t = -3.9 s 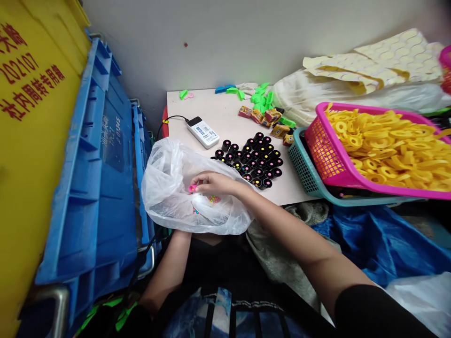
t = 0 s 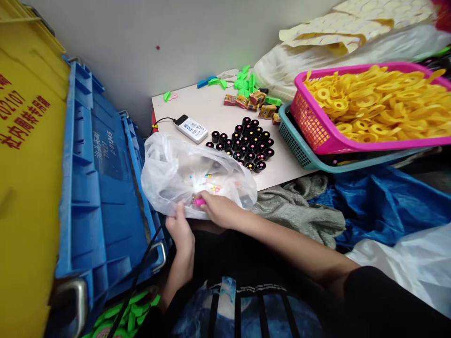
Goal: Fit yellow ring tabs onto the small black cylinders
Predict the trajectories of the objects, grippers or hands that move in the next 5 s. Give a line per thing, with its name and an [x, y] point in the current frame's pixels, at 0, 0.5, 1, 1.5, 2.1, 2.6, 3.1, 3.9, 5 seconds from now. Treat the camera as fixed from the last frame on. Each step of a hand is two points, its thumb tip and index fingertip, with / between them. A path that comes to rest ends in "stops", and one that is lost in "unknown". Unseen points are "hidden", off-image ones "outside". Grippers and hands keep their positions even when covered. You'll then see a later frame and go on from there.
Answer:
small pink scoop: [199, 202] [211, 200] [215, 204] [214, 203] [218, 206] [217, 208] [212, 204] [211, 204] [215, 201]
left hand: [178, 204]/[177, 200] [198, 209]/[199, 202] [208, 212]/[204, 204] [205, 211]/[202, 204] [212, 211]/[203, 203] [211, 212]/[204, 204] [209, 214]/[204, 203] [201, 208]/[197, 200] [199, 214]/[196, 201]
right hand: [200, 207]/[195, 202] [211, 205]/[208, 200] [215, 206]/[213, 204] [213, 205]/[212, 204] [219, 208]/[217, 205] [217, 209]/[215, 207] [213, 207]/[209, 201] [213, 205]/[208, 203] [215, 203]/[213, 201]

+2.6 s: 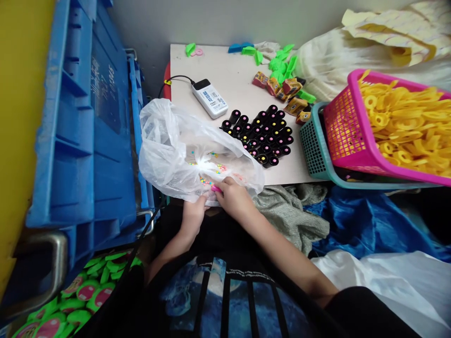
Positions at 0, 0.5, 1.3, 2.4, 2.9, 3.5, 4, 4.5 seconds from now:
small pink scoop: [216, 190] [211, 185] [210, 185] [215, 183] [209, 179] stops
left hand: [210, 193]/[203, 182] [207, 193]/[204, 182] [200, 186]/[197, 177] [196, 191]/[196, 178] [197, 188]/[194, 177] [196, 186]/[191, 173] [199, 179]/[190, 172] [199, 180]/[192, 173]
right hand: [216, 191]/[213, 189] [212, 188]/[208, 181] [212, 186]/[207, 183] [215, 185]/[213, 182] [209, 182]/[206, 176] [210, 183]/[208, 178] [207, 183]/[204, 176] [207, 183]/[203, 177]

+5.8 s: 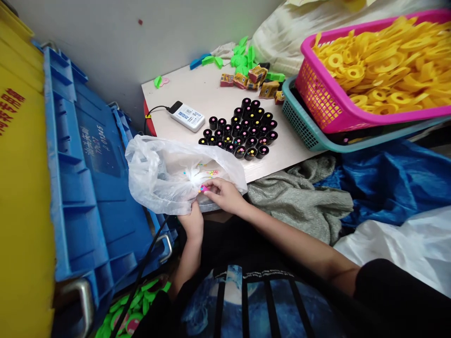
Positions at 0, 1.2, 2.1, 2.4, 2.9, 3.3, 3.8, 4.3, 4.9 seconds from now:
translucent plastic bag of colored beads: [183, 176] [183, 174] [180, 173] [180, 175] [180, 174] [181, 175] [195, 183] [198, 178] [188, 191]
small pink scoop: [205, 189] [216, 191] [257, 155] [272, 132] [255, 137] [253, 131] [203, 170] [231, 176] [206, 175]
left hand: [195, 197]/[191, 192] [205, 198]/[199, 189] [200, 194]/[193, 186] [199, 196]/[192, 187] [198, 197]/[191, 188] [201, 198]/[195, 191] [217, 224]/[212, 204] [218, 201]/[213, 195] [231, 199]/[227, 207]
right hand: [205, 193]/[202, 189] [218, 193]/[213, 190] [257, 162]/[254, 156] [270, 135]/[271, 132] [258, 136]/[254, 137] [255, 132]/[252, 130] [207, 171]/[202, 170] [235, 174]/[233, 175] [210, 177]/[201, 176]

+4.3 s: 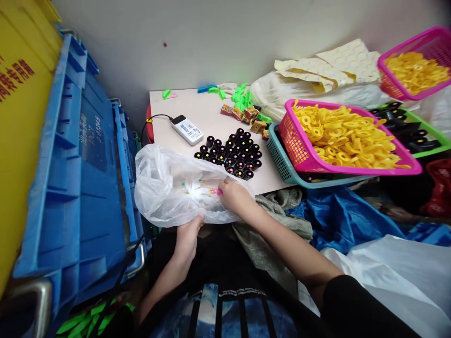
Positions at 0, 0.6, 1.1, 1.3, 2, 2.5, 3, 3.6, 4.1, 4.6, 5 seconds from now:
translucent plastic bag of colored beads: [189, 188] [176, 199] [179, 185] [177, 187] [178, 186] [179, 189] [177, 187] stops
small pink scoop: [219, 192] [196, 186] [204, 185] [225, 174] [241, 152] [205, 192] [203, 190] [199, 183] [242, 155] [241, 151] [205, 188]
left hand: [205, 213]/[199, 207] [216, 213]/[211, 221] [208, 207]/[206, 210] [207, 207]/[205, 210] [206, 208]/[203, 209] [201, 211]/[192, 202] [197, 209]/[189, 201] [189, 205]/[179, 193] [188, 203]/[178, 193] [189, 203]/[179, 192] [191, 205]/[182, 194]
right hand: [223, 191]/[220, 191] [199, 189]/[191, 187] [203, 188]/[201, 185] [224, 177]/[221, 173] [243, 153]/[239, 152] [207, 193]/[205, 191] [203, 190]/[201, 188] [198, 187]/[195, 184] [243, 155]/[239, 154] [244, 151]/[241, 150] [208, 186]/[207, 184]

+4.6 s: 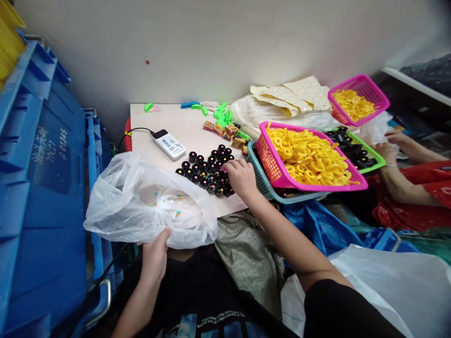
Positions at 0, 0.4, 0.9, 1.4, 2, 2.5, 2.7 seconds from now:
small pink scoop: [223, 169] [187, 209] [183, 216] [180, 218] [221, 182] [230, 171] [231, 170]
right hand: [226, 169]/[223, 168] [190, 206]/[189, 204] [183, 218]/[183, 216] [182, 220]/[174, 218] [221, 186]/[219, 183] [233, 171]/[230, 171] [233, 170]/[230, 169]

